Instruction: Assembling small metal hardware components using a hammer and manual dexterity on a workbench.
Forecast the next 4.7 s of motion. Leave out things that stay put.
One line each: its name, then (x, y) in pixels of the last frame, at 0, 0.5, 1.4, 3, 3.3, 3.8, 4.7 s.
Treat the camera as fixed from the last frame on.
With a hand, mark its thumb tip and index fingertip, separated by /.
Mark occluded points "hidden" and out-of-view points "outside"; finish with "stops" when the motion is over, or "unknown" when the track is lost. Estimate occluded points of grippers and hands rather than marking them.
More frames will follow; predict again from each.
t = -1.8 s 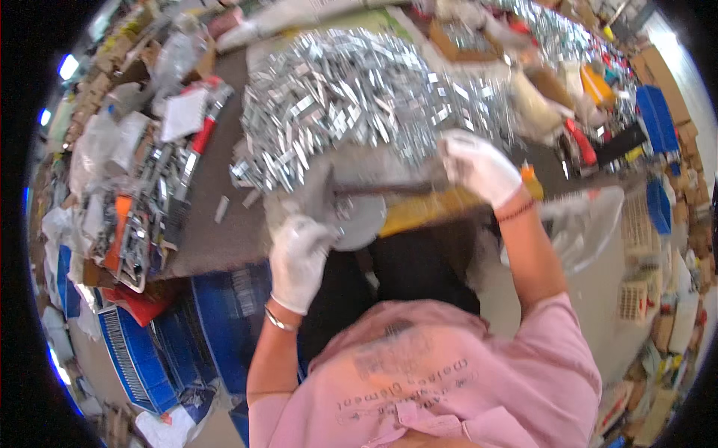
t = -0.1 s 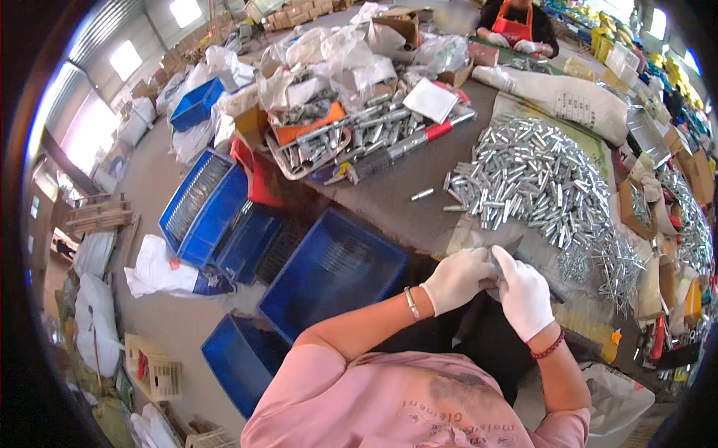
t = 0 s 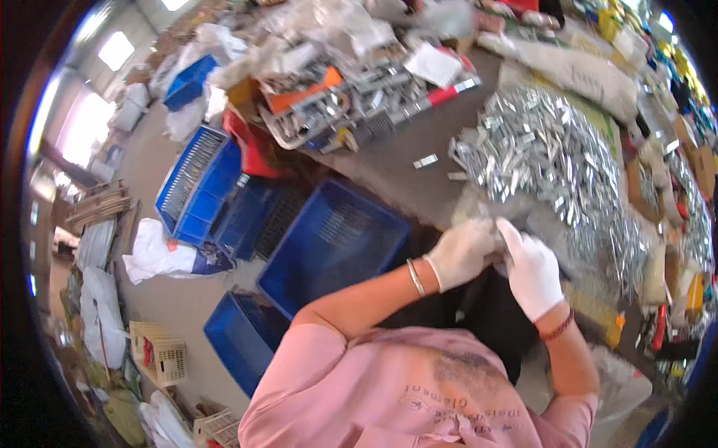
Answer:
small hammer with dark handle: (518, 233) (526, 230) (533, 245) (530, 231) (534, 243) stops
silver metal sleeve: hidden (498, 254) (496, 253) (329, 256) hidden hidden hidden
thin metal rod: hidden (521, 266) (516, 263) (341, 265) hidden hidden hidden
silver metal sleeve: (425, 161) (425, 161) (425, 161) (425, 161) (425, 161) (425, 161) (502, 250)
left hand: (496, 257)/(503, 246) (493, 254)/(491, 249) (487, 254)/(489, 247) (331, 255)/(327, 249) (324, 244)/(315, 243) (372, 160)/(370, 152) (484, 249)/(486, 244)
right hand: (509, 254)/(500, 219) (542, 256)/(543, 233) (539, 280)/(544, 250) (538, 270)/(539, 240) (538, 274)/(537, 244) (514, 276)/(507, 259) (608, 262)/(607, 265)

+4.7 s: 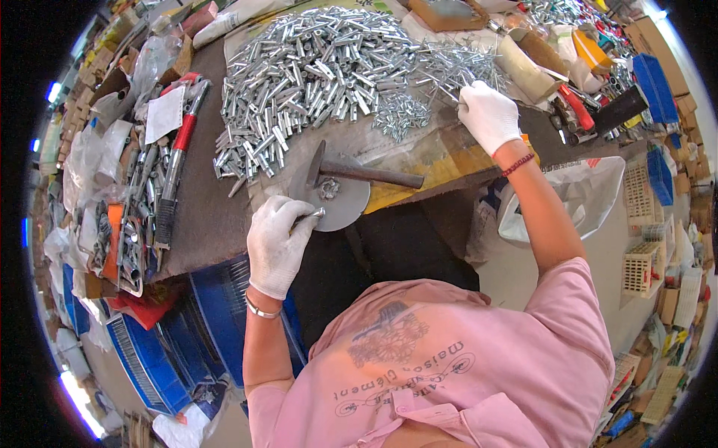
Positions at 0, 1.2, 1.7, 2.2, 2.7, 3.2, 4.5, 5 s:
thin metal rod: hidden (337, 208) (332, 211) (351, 201) (353, 199) (354, 201) hidden hidden
left hand: (312, 220)/(308, 215) (318, 218)/(316, 212) stops
right hand: (467, 103)/(469, 106) (354, 201)/(352, 201) (349, 209)/(342, 206) (420, 136)/(420, 135) (413, 139)/(410, 134) (395, 154)/(395, 151) (343, 218)/(342, 213) (339, 223)/(339, 219)

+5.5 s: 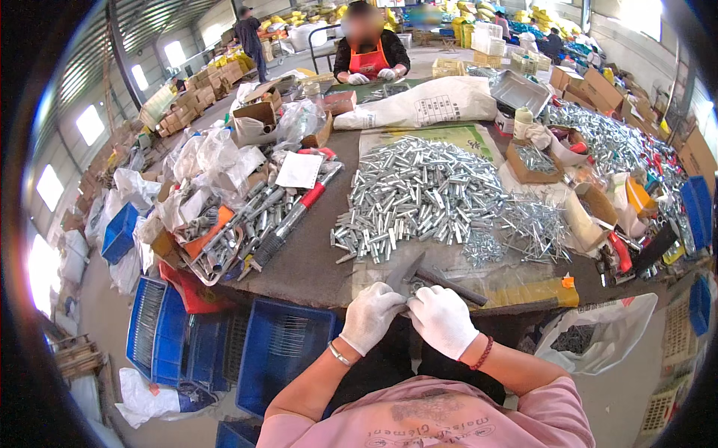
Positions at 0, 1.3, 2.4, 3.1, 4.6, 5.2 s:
small hammer with dark handle: (440, 281) (429, 283) (426, 269) (437, 281) stops
silver metal sleeve: (405, 300) (407, 309) hidden (406, 302) (332, 276) (334, 276)
thin metal rod: hidden (427, 309) hidden (418, 321) (343, 307) (345, 308)
left hand: (401, 307)/(401, 303) (401, 311)/(401, 307) (394, 303)/(398, 301) (399, 308)/(401, 293) (338, 287)/(325, 269) (340, 287)/(328, 269)
right hand: (414, 314)/(417, 313) (444, 293)/(442, 280) (449, 293)/(436, 272) (424, 332)/(425, 328) (497, 187)/(502, 149) (423, 145)/(419, 151)

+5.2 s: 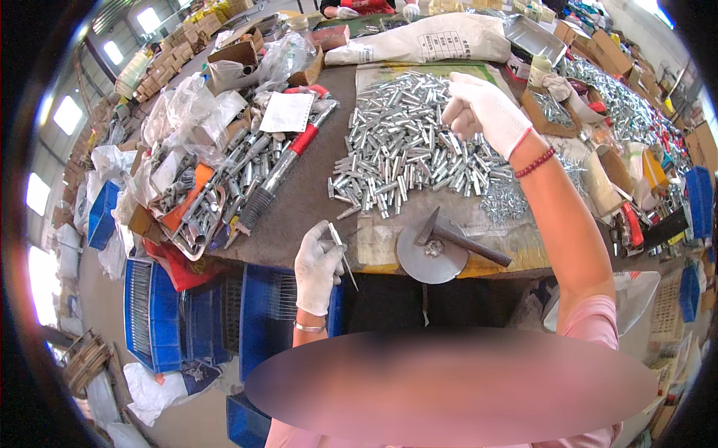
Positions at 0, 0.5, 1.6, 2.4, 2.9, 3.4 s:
right hand: (445, 81)/(436, 88) (371, 276)/(372, 279) (546, 206)/(536, 204) (351, 208)/(351, 213) (428, 92)/(421, 76) (485, 156)/(473, 140)

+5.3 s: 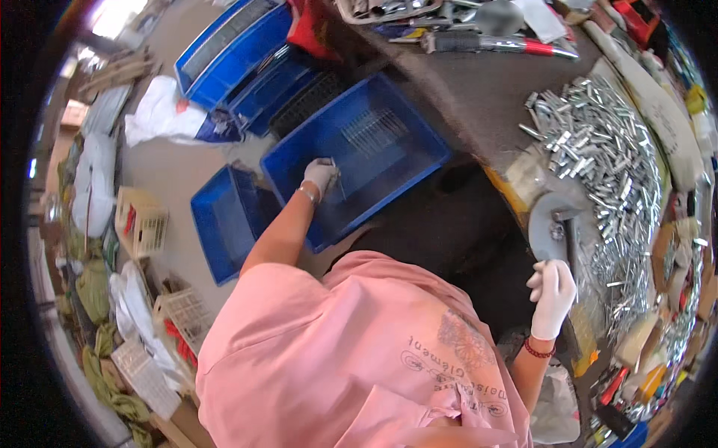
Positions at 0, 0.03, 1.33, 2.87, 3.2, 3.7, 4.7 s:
thin metal rod: hidden hidden hidden (597, 291) (537, 246) (532, 241) (541, 256)
left hand: (335, 174)/(335, 171) (333, 174)/(332, 169) (542, 148)/(550, 126) (526, 228)/(531, 225) (521, 228)/(526, 224) (517, 228)/(524, 224) (517, 232)/(522, 229)
right hand: (546, 262)/(533, 266) (548, 261)/(535, 265) (532, 272)/(517, 270) (601, 300)/(602, 296) (543, 259)/(544, 259) (541, 250)/(540, 250) (583, 263)/(582, 265)

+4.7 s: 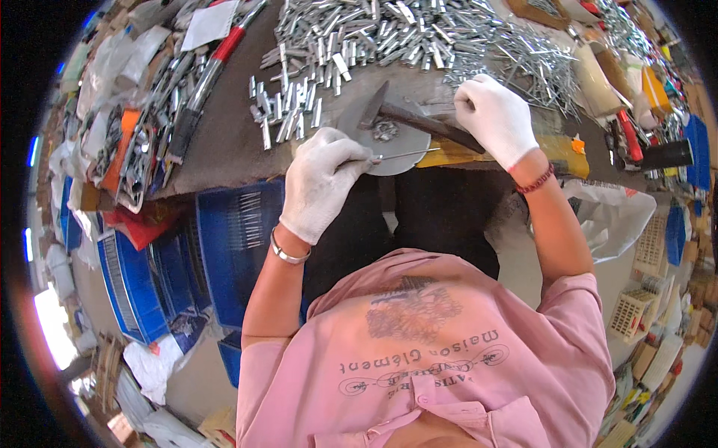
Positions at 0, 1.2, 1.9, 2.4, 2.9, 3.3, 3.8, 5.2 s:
small hammer with dark handle: (417, 121) (403, 115) (389, 155) (415, 128) (425, 131) stops
silver metal sleeve: (374, 158) (372, 154) (359, 155) (364, 154) (370, 154) (352, 165) (292, 187) hidden
thin metal rod: (408, 153) (403, 153) (416, 152) (403, 166) (391, 179) (375, 199) (335, 221) hidden
left hand: (364, 167)/(364, 160) (368, 160)/(365, 156) (365, 161)/(362, 153) (362, 164)/(364, 160) (364, 169)/(354, 138) (347, 183)/(336, 147) (295, 210)/(285, 186) (287, 131)/(276, 126)
right hand: (461, 103)/(462, 105) (429, 128)/(416, 106) (441, 173)/(413, 153) (421, 160)/(425, 146) (398, 198)/(396, 194) (381, 216)/(379, 210) (353, 227)/(338, 202) (418, 181)/(401, 173)

